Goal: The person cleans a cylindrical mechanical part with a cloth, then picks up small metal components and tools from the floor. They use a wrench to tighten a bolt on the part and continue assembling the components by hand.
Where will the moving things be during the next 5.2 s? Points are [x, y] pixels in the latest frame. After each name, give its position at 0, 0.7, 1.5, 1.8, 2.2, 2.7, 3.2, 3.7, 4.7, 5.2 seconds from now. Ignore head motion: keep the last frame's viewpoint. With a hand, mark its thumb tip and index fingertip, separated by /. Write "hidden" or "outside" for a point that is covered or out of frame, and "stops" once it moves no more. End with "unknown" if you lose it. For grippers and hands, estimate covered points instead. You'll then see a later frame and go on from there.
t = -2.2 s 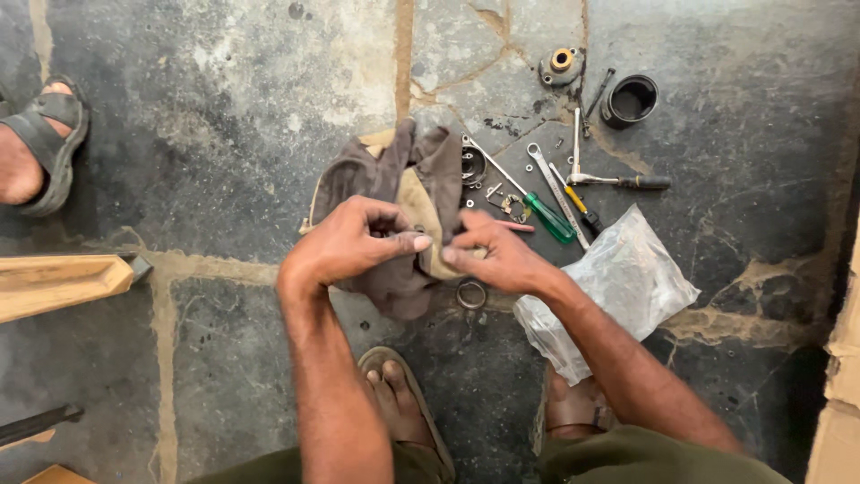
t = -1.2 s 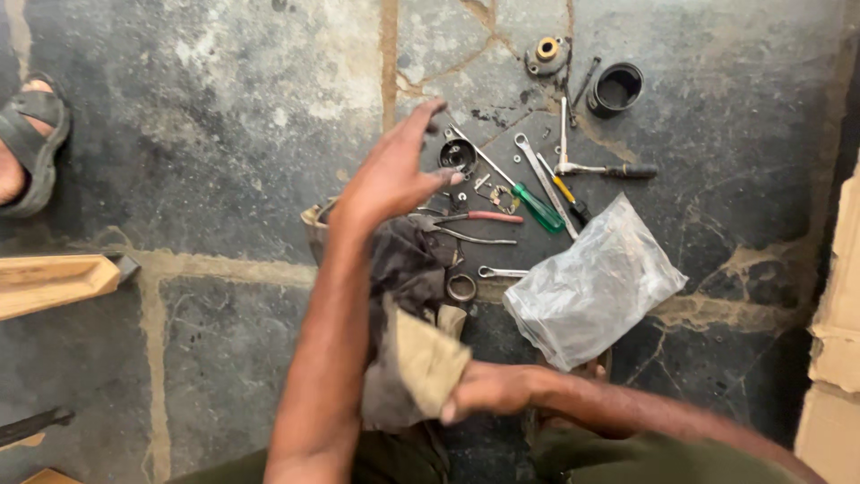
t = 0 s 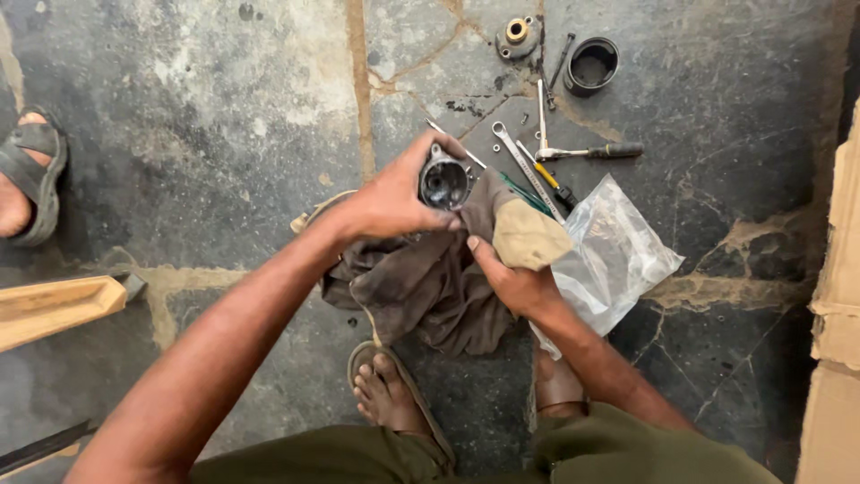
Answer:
brown and beige cloth: [437, 276] [431, 267] [420, 266] [418, 266] [419, 267] [417, 266] [414, 268] [420, 265] stops
round metal end cap housing: [443, 183] [474, 205] [464, 220] [459, 215] [472, 214] [470, 214] [457, 216] [462, 208] [447, 203] [452, 201]
left hand: [453, 221]/[456, 157] [461, 181]/[494, 181] [448, 191]/[483, 203] [444, 187]/[480, 201] [464, 181]/[499, 194] [462, 187]/[495, 199] [441, 188]/[479, 193] [454, 213]/[481, 188] [408, 164]/[463, 187] [411, 176]/[462, 184]
right hand: [475, 241]/[490, 232] [489, 257]/[488, 236] [491, 283]/[481, 269] [488, 283]/[480, 268] [493, 277]/[488, 266] [482, 279]/[472, 267] [472, 262]/[468, 243] [477, 248]/[470, 223] [447, 277]/[440, 253] [456, 286]/[455, 264]

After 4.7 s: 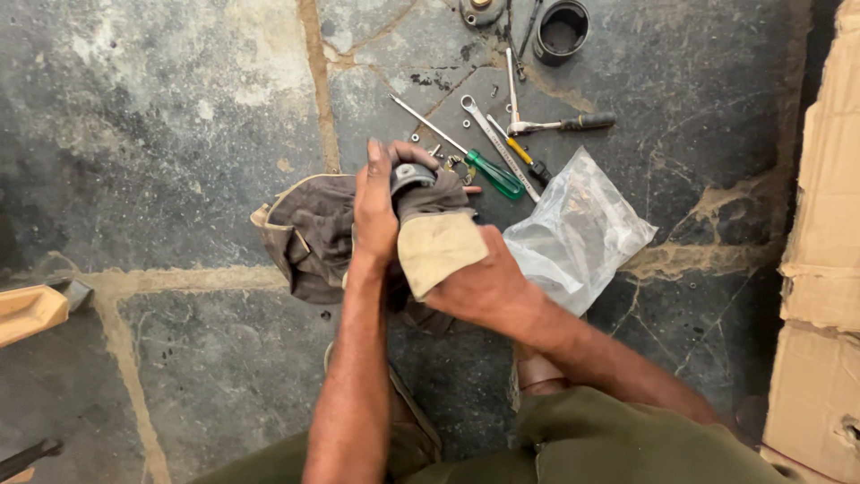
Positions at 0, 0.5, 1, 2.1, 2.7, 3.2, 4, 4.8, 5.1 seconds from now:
round metal end cap housing: [413, 183] [418, 180] [413, 180] [412, 167] [410, 171] [416, 180] [374, 181] [362, 177] [367, 171]
left hand: [368, 143]/[429, 166] [372, 155]/[428, 162] [361, 153]/[426, 168] [389, 135]/[416, 150] [413, 139]/[405, 161] [394, 134]/[431, 155] [343, 122]/[385, 156] [315, 143]/[383, 151] [323, 144]/[390, 147]
right hand: [419, 261]/[410, 236] [428, 269]/[426, 247] [427, 278]/[423, 260] [440, 243]/[441, 227] [463, 227]/[465, 218] [429, 227]/[427, 212] [438, 253]/[466, 263] [406, 300]/[397, 271] [407, 275]/[393, 260]

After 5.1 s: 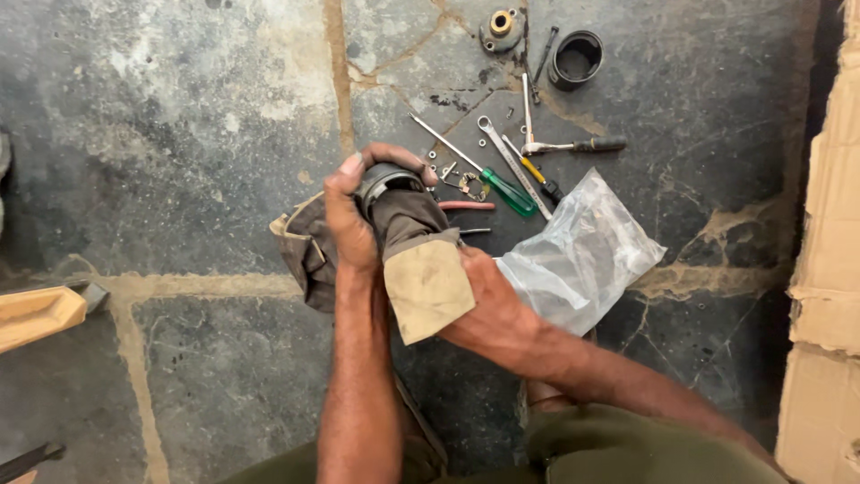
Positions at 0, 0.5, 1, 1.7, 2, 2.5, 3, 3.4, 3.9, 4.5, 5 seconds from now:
brown and beige cloth: [396, 255] [402, 244] [393, 255] [390, 254] [397, 261] [371, 294] [352, 304] [376, 333] [380, 324] [352, 331] [356, 316]
round metal end cap housing: [388, 188] [377, 189] [384, 189] [403, 188] [410, 194] [212, 97] [342, 132] [381, 131] [382, 141] [326, 174] [357, 267]
left hand: [348, 162]/[410, 166] [337, 170]/[400, 167] [342, 166]/[407, 163] [377, 158]/[423, 166] [395, 144]/[425, 176] [127, 1]/[236, 52] [331, 50]/[361, 123] [410, 147]/[374, 107] [409, 160]/[381, 120] [310, 124]/[339, 166] [348, 221]/[374, 243]
right hand: [420, 289]/[407, 274] [399, 277]/[408, 247] [414, 296]/[403, 277] [421, 273]/[414, 265] [428, 260]/[438, 252] [352, 420]/[348, 385] [366, 322]/[355, 242] [373, 381]/[329, 365] [385, 371]/[346, 340] [387, 357]/[383, 356] [401, 309]/[397, 296]

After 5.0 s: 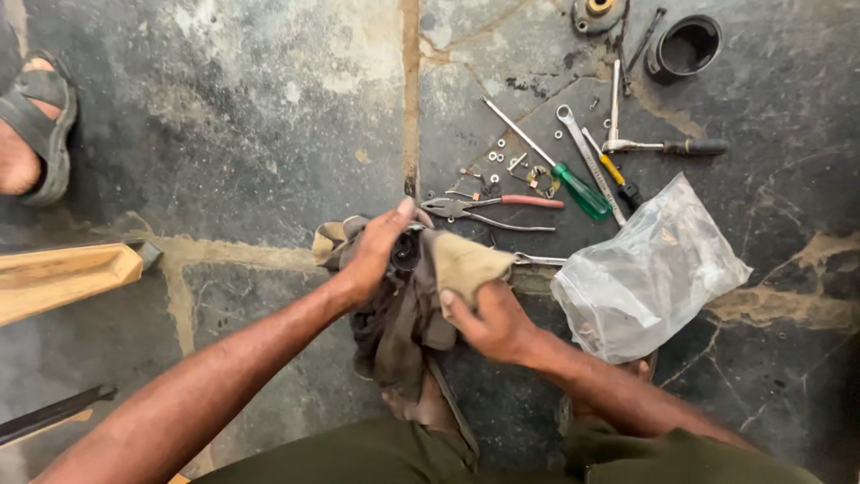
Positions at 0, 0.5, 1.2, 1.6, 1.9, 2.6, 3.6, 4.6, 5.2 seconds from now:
round metal end cap housing: [406, 250] [416, 235] [412, 238] [428, 241] [412, 238] [460, 88] [414, 146] stops
small terminal bolt with wired brush: hidden hidden hidden hidden hidden hidden hidden [514, 114] [507, 88]
left hand: [402, 203]/[425, 227] [404, 194]/[431, 225] [401, 196]/[428, 233] [422, 191]/[435, 220] [421, 211]/[410, 229] [456, 43]/[458, 53] [469, 134]/[455, 131] [504, 103]/[498, 103] [490, 104]/[491, 98]
right hand: [447, 297]/[442, 282] [438, 308]/[433, 280] [440, 297]/[414, 265] [447, 286]/[436, 251] [430, 312]/[426, 289] [482, 224]/[483, 211] [546, 135]/[528, 94] [524, 114]/[522, 102] [519, 81]/[513, 69]

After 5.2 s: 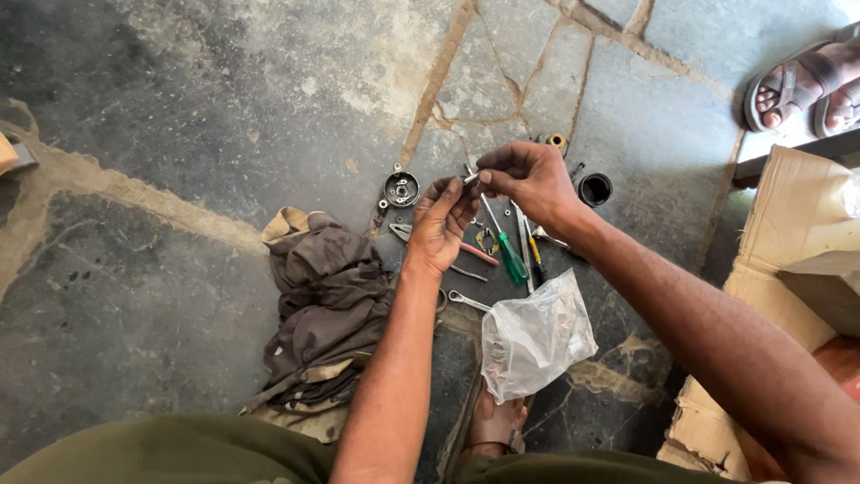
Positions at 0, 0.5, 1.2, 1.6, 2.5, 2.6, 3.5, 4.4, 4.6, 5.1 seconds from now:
round metal end cap housing: [400, 188] [400, 188] [400, 188] [400, 188] [400, 188] [400, 188] [400, 188] [417, 189] [449, 174] [475, 160]
small terminal bolt with wired brush: [472, 177] [467, 176] [466, 166] [464, 163] [460, 160] [461, 161] [492, 186] [483, 174] [483, 171] hidden
left hand: [454, 184]/[454, 180] [452, 185]/[452, 175] [454, 176]/[463, 164] [452, 175]/[457, 159] [448, 171]/[449, 156] [449, 171]/[450, 155] [481, 190]/[478, 184] [424, 207]/[423, 165] [452, 194]/[462, 152] [474, 188]/[486, 129]
right hand: [485, 176]/[482, 167] [478, 179]/[477, 167] [482, 164]/[471, 150] [475, 171]/[472, 161] [476, 173]/[471, 155] [480, 175]/[470, 158] [493, 196]/[487, 181] [477, 182]/[472, 167] [478, 182]/[476, 165] [488, 175]/[482, 158]

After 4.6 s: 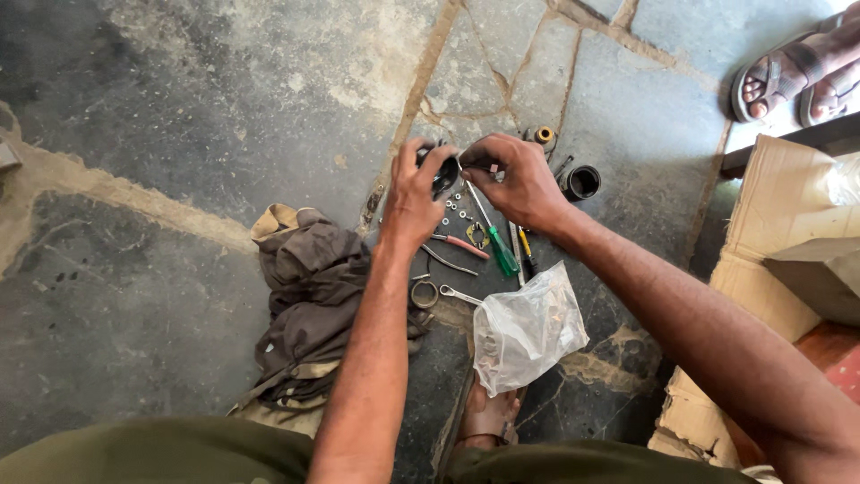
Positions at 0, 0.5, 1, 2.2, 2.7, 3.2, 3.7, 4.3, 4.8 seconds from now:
round metal end cap housing: [438, 168] [463, 153] [463, 149] [449, 134] [444, 131] [429, 135] [430, 131] [414, 132] [404, 163]
small terminal bolt with wired brush: [473, 165] hidden hidden [469, 157] [468, 151] [446, 139] [455, 144] [444, 142] [429, 171]
pliers with red handle: [443, 246] [443, 246] [443, 246] [443, 246] [443, 246] [443, 246] [443, 246] [443, 246] [424, 250]
left hand: [442, 189]/[452, 146] [464, 183]/[475, 123] [468, 182]/[472, 118] [460, 169]/[453, 144] [461, 163]/[454, 137] [434, 157]/[433, 140] [444, 162]/[439, 141] [435, 156]/[425, 138] [417, 186]/[409, 169]
right hand: [468, 176]/[465, 160] [478, 169]/[471, 152] [484, 170]/[470, 160] [478, 159]/[476, 164] [478, 154]/[482, 159] [489, 133]/[476, 149] [470, 141]/[471, 163] [489, 185]/[502, 182] [443, 281]/[450, 249]

